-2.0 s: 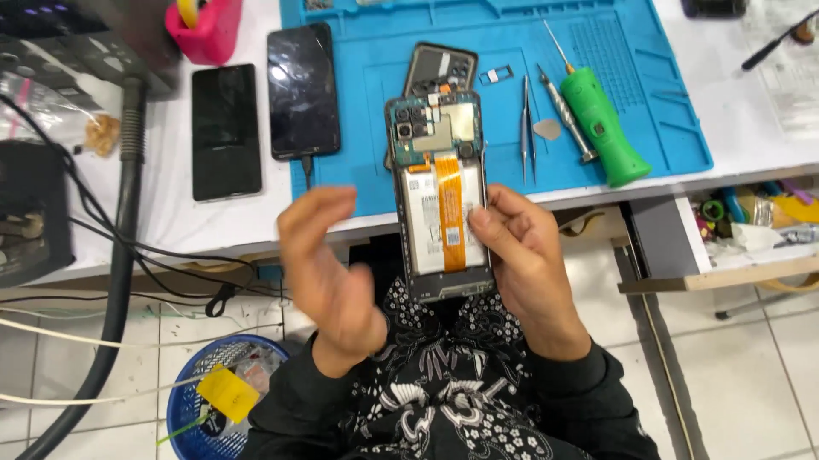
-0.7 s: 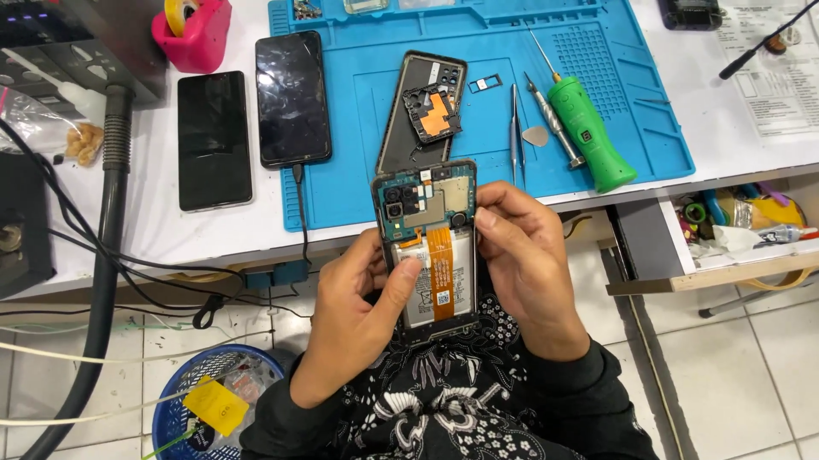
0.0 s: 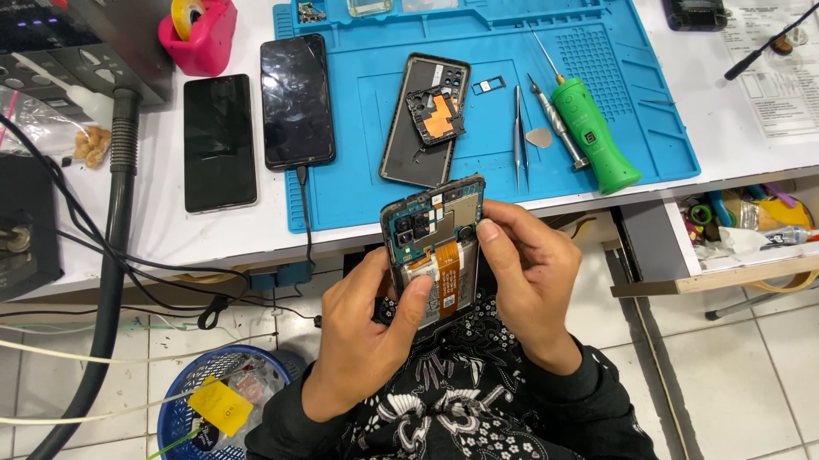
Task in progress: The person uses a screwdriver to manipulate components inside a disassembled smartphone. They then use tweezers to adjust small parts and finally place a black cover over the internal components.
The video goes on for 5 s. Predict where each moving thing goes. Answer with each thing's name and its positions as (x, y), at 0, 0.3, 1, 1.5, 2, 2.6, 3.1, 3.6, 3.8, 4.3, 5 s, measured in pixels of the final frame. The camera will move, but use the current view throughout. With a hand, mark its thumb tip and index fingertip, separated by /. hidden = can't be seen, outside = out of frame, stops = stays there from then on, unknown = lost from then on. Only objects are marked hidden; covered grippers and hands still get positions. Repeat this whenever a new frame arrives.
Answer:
opened smartphone with exposed battery: (436, 262) (435, 260) (432, 258) (433, 263) (431, 266) (380, 268) (383, 271) (394, 268) (402, 277) (403, 282) (408, 288)
black motherboard cover: (435, 115) (435, 115) (435, 115) (435, 115) (435, 115) (426, 120) (431, 115) (426, 168) (389, 219) (377, 236) (391, 246)
left hand: (425, 283)/(420, 251) (424, 285)/(419, 251) (422, 288)/(415, 251) (422, 295)/(412, 252) (419, 276)/(425, 248) (345, 244)/(356, 219) (359, 256)/(365, 224) (385, 264)/(382, 219) (396, 269)/(392, 220) (402, 268)/(400, 224) (377, 246)/(399, 263)
right hand: (486, 225)/(474, 207) (484, 225)/(474, 206) (483, 227)/(479, 204) (482, 231)/(479, 208) (467, 221)/(462, 218) (437, 142)/(448, 114) (439, 113)/(458, 133) (483, 137)/(482, 157) (433, 187)/(432, 197) (418, 202)/(420, 204) (432, 218)/(431, 205)

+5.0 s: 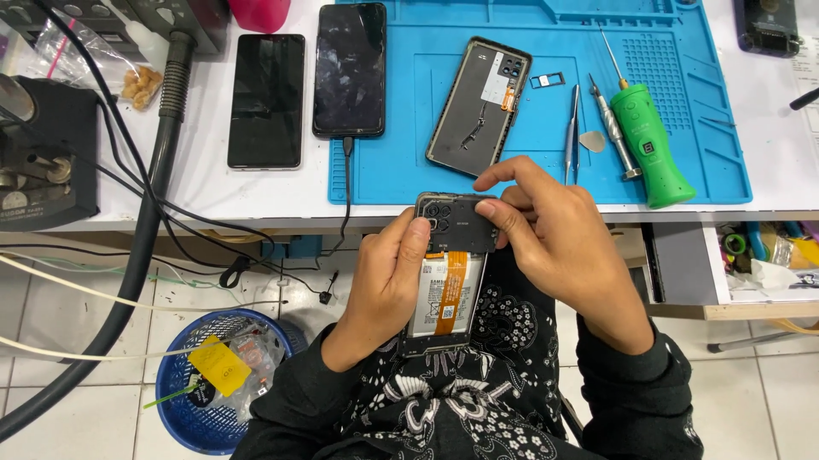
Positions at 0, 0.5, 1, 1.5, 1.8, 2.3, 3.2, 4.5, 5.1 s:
opened smartphone with exposed battery: (448, 272) (442, 275) (446, 271) (452, 266) (453, 271) (443, 281) (448, 254) (407, 255) (402, 252)
black motherboard cover: (457, 224) (448, 228) (452, 231) (453, 257) (451, 266) (442, 280) (447, 202) (394, 196) (389, 197)
silver precision screwdriver: (614, 129) (614, 129) (614, 129) (614, 129) (614, 129) (614, 129) (614, 129) (611, 89) (520, 132)
green electric rotary tool: (650, 146) (650, 146) (650, 146) (650, 146) (650, 146) (650, 146) (650, 146) (715, 130) (681, 129)
left hand: (425, 224)/(440, 245) (411, 219)/(428, 268) (423, 230)/(442, 229) (414, 254)/(443, 237) (418, 263)/(452, 248) (397, 293)/(439, 264) (443, 227)/(441, 189) (392, 216)/(392, 183) (389, 218)/(388, 188)
right hand: (482, 205)/(482, 192) (487, 208)/(468, 218) (491, 208)/(472, 222) (497, 240)/(486, 241) (497, 253)/(481, 249) (485, 271)/(461, 265) (481, 212)/(477, 243) (614, 109)/(634, 113) (514, 141)/(513, 121)

